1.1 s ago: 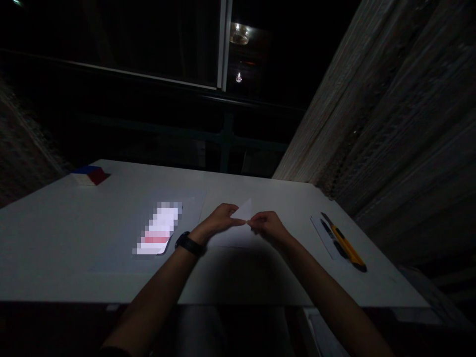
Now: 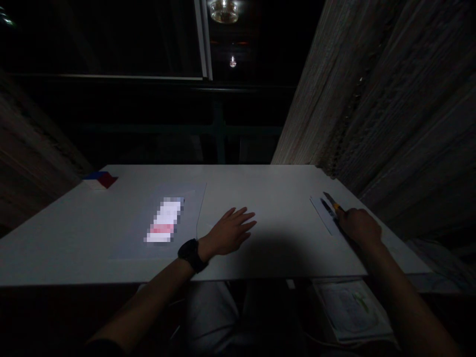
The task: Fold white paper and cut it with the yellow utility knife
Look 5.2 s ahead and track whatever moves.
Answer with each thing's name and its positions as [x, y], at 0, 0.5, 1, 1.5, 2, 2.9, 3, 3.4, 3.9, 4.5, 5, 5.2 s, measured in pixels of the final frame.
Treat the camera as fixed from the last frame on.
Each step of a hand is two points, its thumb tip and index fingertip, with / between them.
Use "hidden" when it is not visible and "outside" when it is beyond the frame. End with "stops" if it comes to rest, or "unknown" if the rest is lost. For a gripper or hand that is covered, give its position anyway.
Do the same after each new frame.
folded white paper: [242, 236] [242, 236] [242, 236] [242, 236] [247, 230] [246, 232] [244, 231] stops
yellow utility knife: [343, 215] [312, 215] [275, 216] [277, 213] [277, 205] [265, 201] [261, 202] [253, 202] [255, 206] stops
left hand: [249, 236]/[257, 223] [246, 233]/[258, 224] [239, 226]/[252, 219] [244, 231]/[253, 221] [248, 219]/[241, 217] [250, 237]/[253, 224] [254, 238]/[249, 222] [250, 242]/[247, 221] stops

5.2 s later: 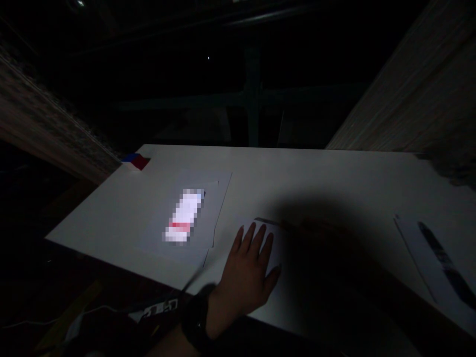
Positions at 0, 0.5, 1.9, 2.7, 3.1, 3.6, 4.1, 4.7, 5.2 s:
yellow utility knife: [291, 226] [295, 227] [294, 226] [300, 226] [304, 228] [311, 230] [319, 233] [325, 234] [438, 236]
right hand: [305, 242]/[279, 223] [310, 240]/[286, 221] [309, 238]/[287, 223] [312, 237]/[292, 225] [315, 241]/[293, 225] [329, 241]/[302, 228] [337, 243]/[310, 230] [350, 244]/[318, 232] [435, 253]/[432, 225]

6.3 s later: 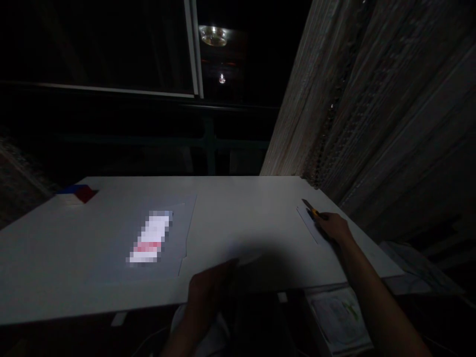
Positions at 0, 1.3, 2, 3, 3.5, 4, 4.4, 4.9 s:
folded white paper: [242, 256] [228, 204] [223, 203] [238, 202] [238, 201] [240, 207] [236, 221] [249, 230]
yellow utility knife: [318, 216] [325, 228] stops
left hand: [224, 270]/[235, 263] [234, 203]/[230, 203] [228, 203]/[225, 201] [246, 218]/[230, 196] [236, 205]/[233, 196] [235, 210]/[232, 204] [228, 202]/[227, 206] [237, 213]/[234, 209]
right hand: [314, 213]/[317, 219] [246, 205]/[249, 212] [249, 203]/[250, 206] [249, 204]/[250, 213] [248, 205]/[251, 213] [256, 197]/[249, 209] [249, 215]/[242, 202] [261, 230]/[255, 226]

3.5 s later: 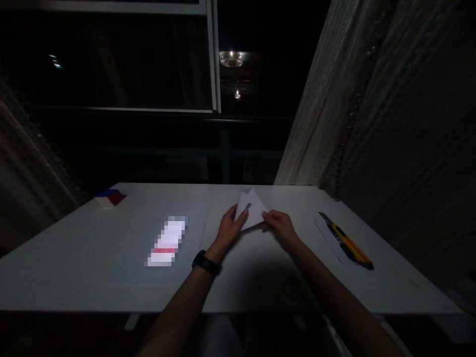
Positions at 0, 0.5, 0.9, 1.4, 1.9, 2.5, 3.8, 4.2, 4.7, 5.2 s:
folded white paper: [251, 209] [254, 216] [250, 230] [263, 241] [278, 241] [266, 228] [259, 218] [262, 219] [263, 217] [266, 216]
left hand: [250, 213]/[247, 204] [249, 218]/[246, 212] [242, 210]/[241, 215] [251, 221]/[248, 217] [258, 232]/[255, 233] [254, 225]/[253, 226] [250, 216]/[244, 212] [250, 215]/[246, 212] [251, 216]/[247, 213] [254, 219]/[251, 215]
right hand: [262, 214]/[265, 223] [271, 207]/[263, 218] [263, 224]/[256, 211] [275, 242]/[270, 237] [290, 235]/[287, 233] [278, 217]/[279, 222] [254, 222]/[255, 214] [256, 222]/[257, 213] [258, 222]/[260, 211] [260, 221]/[262, 211]

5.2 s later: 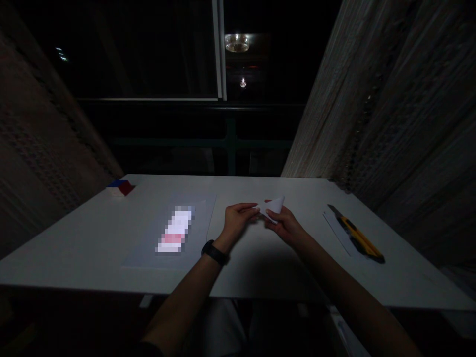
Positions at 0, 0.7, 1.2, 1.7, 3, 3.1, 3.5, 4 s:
folded white paper: [272, 207] [275, 207] [276, 206] [278, 206] [276, 237] [276, 236] [277, 241] [279, 245]
left hand: [260, 210]/[257, 206] [261, 212]/[259, 208] [260, 210]/[258, 207] [260, 208]/[256, 205] [268, 222]/[262, 223] [267, 220]/[262, 220] [266, 221]/[266, 217] [266, 228]/[264, 224]
right hand: [267, 212]/[268, 203] [266, 213]/[269, 200] [266, 213]/[271, 199] [266, 212]/[272, 197] [265, 226]/[271, 233] [265, 224]/[270, 231] [269, 228]/[272, 231] [269, 233]/[273, 237]

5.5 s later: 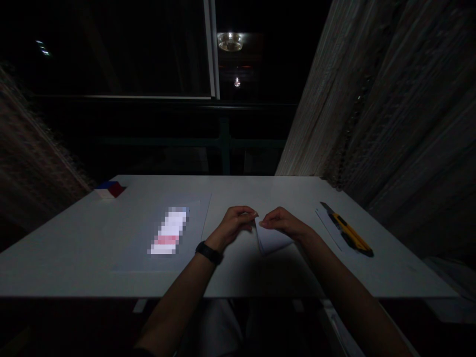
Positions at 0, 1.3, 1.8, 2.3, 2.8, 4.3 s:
folded white paper: [270, 238] [264, 235] [252, 207] stops
left hand: [258, 217]/[256, 217] [256, 214]/[253, 217] [242, 200]/[240, 202] stops
right hand: [261, 227]/[263, 230] [260, 228]/[265, 231] [263, 214]/[262, 198] [252, 216]/[255, 205] [252, 217]/[254, 209] [253, 217]/[256, 210]

